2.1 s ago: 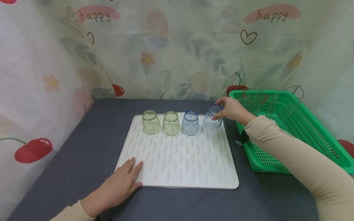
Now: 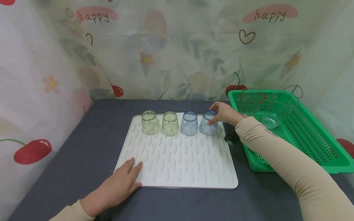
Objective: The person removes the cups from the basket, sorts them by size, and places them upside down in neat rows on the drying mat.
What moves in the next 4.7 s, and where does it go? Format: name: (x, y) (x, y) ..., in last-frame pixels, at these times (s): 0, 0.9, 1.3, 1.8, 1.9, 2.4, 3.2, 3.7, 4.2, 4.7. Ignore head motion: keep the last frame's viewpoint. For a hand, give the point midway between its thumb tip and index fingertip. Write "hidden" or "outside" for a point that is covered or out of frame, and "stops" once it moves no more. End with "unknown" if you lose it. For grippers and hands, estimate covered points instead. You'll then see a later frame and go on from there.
right hand: (207, 117) (207, 117) (207, 111) (216, 94) (220, 89) (246, 75) (250, 88) (250, 92) (250, 96) (249, 97)

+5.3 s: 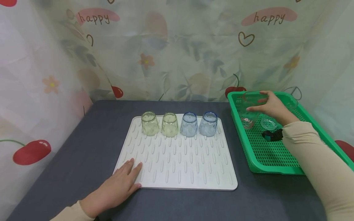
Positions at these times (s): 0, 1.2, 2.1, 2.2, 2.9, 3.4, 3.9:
tall pink glass cup: (251, 110) (266, 97) (235, 97) (229, 102) (198, 138) (190, 152) (188, 153)
right hand: (251, 99) (267, 84) (244, 91) (237, 96) (199, 132) (189, 148) (187, 151)

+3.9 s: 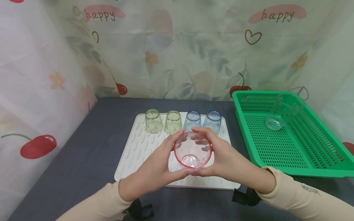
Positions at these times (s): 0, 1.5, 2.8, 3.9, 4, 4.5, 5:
tall pink glass cup: (192, 152) (185, 151) (198, 158) (194, 146) (193, 145) (186, 144) (178, 141)
left hand: (188, 149) (180, 147) (167, 150) (147, 164) (146, 165) (147, 168) (146, 169)
right hand: (191, 150) (192, 162) (209, 149) (200, 134) (198, 134) (188, 132) (178, 128)

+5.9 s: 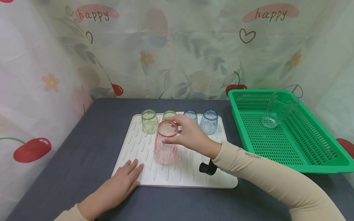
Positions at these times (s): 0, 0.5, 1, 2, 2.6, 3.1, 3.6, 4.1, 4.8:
right hand: (164, 130) (162, 132) (161, 133) (159, 133) (160, 132) (167, 121) (203, 93) (252, 71) (288, 72)

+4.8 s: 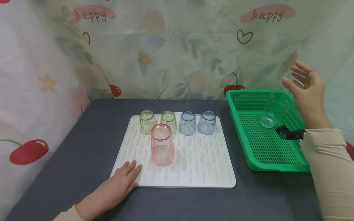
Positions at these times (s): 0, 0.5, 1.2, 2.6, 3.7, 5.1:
tall clear glass cup: (275, 110) (275, 110) (275, 109) (276, 112) (281, 92) (217, 122)
left hand: (142, 173) (141, 172) (141, 172) (141, 173) (128, 143) (160, 137)
right hand: (284, 73) (282, 83) (276, 93) (275, 98) (286, 78) (218, 116)

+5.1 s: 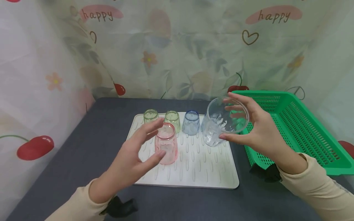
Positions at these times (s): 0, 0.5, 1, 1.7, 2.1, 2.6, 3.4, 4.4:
tall clear glass cup: (223, 121) (205, 142) (198, 151) (197, 155) (196, 154) (191, 149) (186, 143) (202, 145)
left hand: (164, 136) (185, 141) (191, 147) (191, 151) (190, 150) (184, 144) (167, 134) (159, 137)
right hand: (222, 116) (202, 138) (196, 149) (194, 152) (194, 150) (190, 158) (204, 157) (225, 138)

